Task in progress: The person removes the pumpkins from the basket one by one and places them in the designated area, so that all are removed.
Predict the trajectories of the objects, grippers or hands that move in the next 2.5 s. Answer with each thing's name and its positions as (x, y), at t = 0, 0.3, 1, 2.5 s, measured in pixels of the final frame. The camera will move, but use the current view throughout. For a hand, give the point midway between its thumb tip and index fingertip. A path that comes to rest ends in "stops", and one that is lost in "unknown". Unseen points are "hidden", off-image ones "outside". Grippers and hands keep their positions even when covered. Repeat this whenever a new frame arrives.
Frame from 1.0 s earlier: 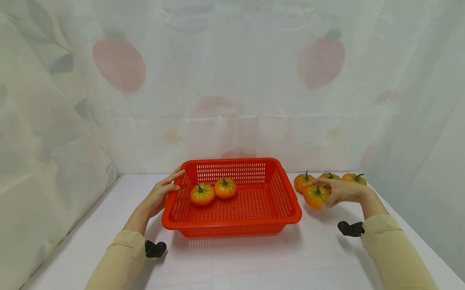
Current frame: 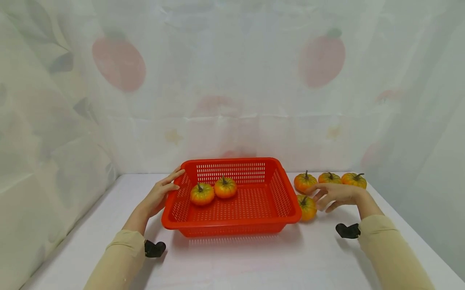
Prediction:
small orange pumpkin: (305, 208) (307, 208) (315, 207) (314, 210)
right hand: (308, 202) (299, 203) (309, 206) (263, 152)

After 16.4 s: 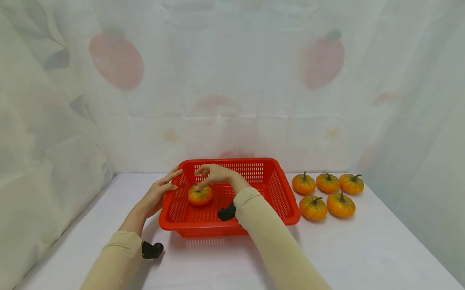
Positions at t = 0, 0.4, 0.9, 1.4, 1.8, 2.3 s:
right hand: (189, 180) (189, 186) (190, 191) (195, 197) (195, 198) (193, 188)

